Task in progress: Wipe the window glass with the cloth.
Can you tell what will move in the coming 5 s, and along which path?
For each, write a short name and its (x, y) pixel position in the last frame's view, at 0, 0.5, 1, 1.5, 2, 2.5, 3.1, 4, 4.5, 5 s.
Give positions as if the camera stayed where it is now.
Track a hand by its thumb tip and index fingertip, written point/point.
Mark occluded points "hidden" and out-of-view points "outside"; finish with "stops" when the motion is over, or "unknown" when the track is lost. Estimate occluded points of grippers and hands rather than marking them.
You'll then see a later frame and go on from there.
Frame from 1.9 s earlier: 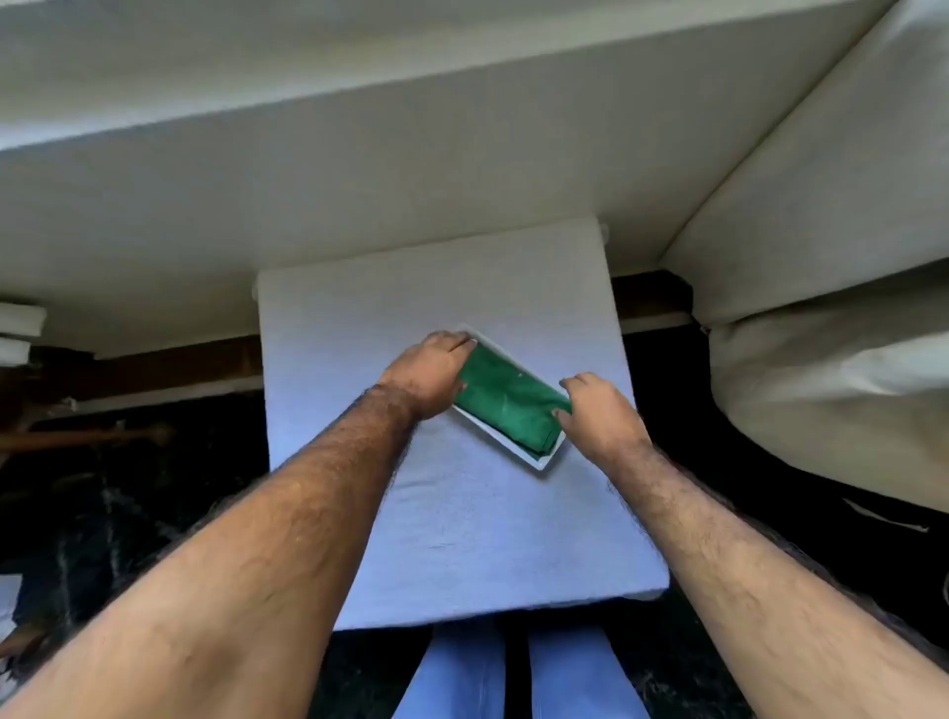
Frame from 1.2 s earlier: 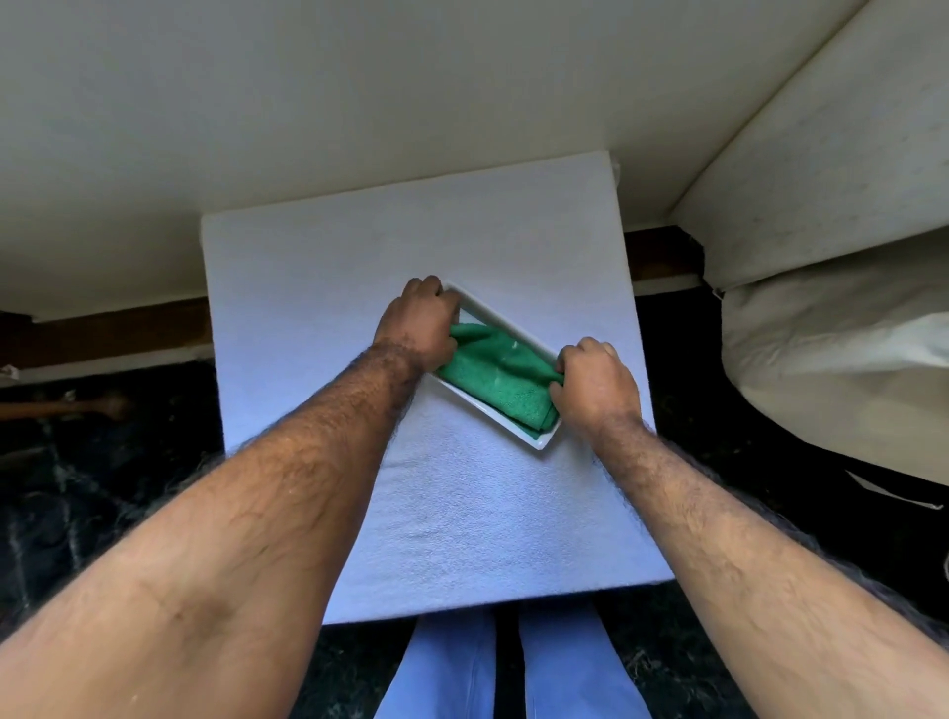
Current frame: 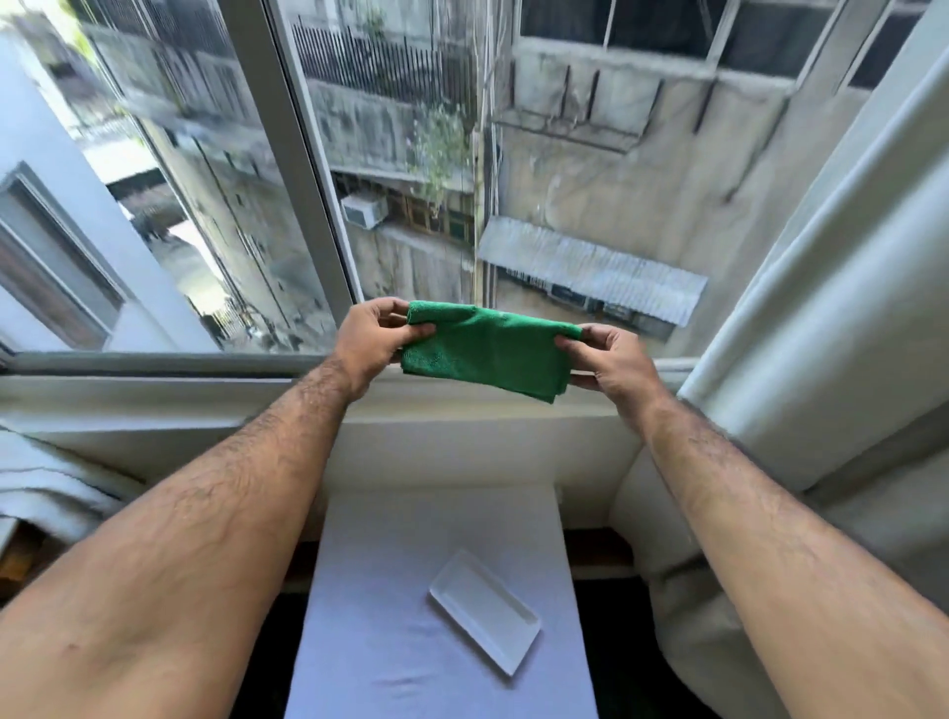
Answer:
folded green cloth: (489, 350) outside outside outside outside outside outside outside outside outside
left hand: (430, 336)/(424, 324) outside outside outside outside outside outside outside (481, 27)/outside outside
right hand: (560, 347)/(557, 343) outside outside outside outside outside outside outside outside outside

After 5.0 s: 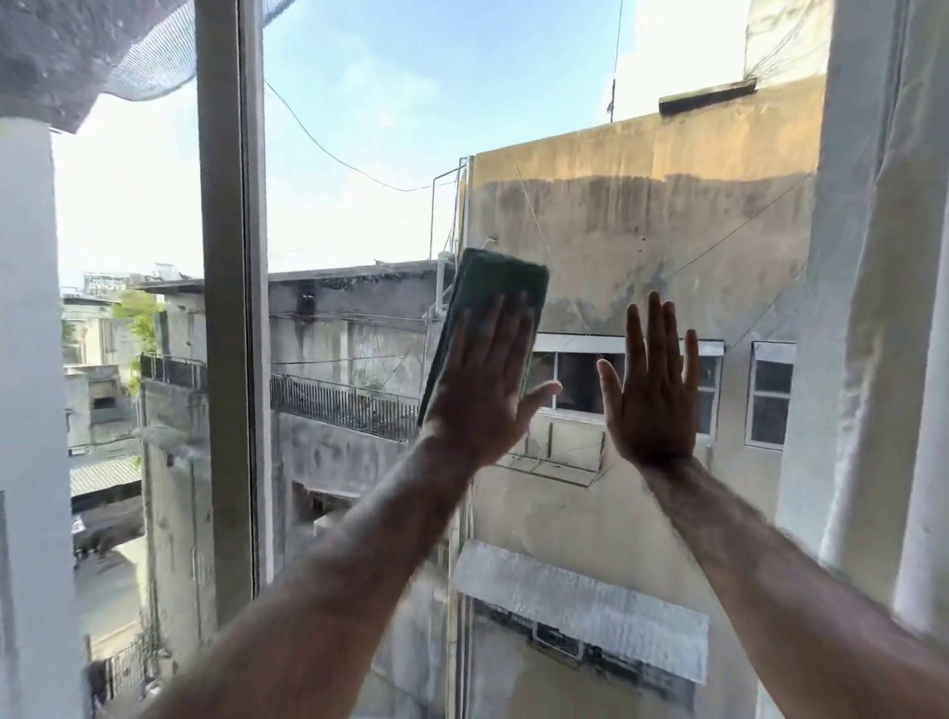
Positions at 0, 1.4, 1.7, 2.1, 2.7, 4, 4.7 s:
folded green cloth: (485, 344) (327, 356) (424, 270) (436, 444) (449, 267) (431, 362) (431, 366)
left hand: (556, 382)/(519, 309) (394, 389)/(352, 314) (530, 303)/(447, 226) (484, 531)/(479, 431) (548, 299)/(474, 223) (490, 370)/(460, 313) (414, 312)/(416, 277)

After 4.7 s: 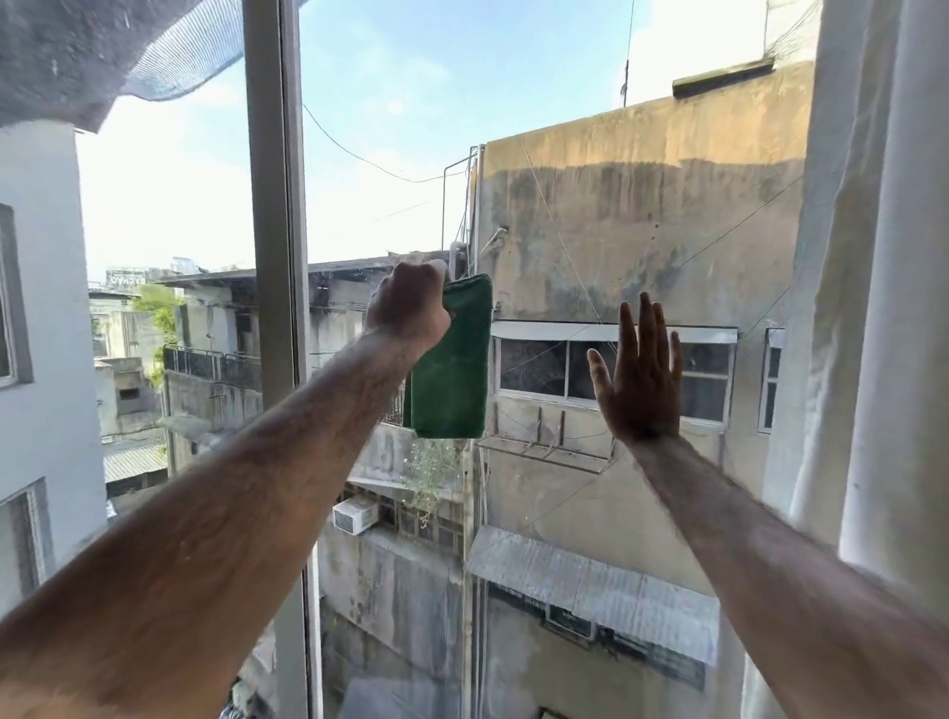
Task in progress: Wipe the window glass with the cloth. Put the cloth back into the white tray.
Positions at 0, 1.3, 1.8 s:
folded green cloth: (449, 357) outside outside
left hand: (435, 312)/(436, 281) outside outside
right hand: (598, 349)/(631, 306) outside outside

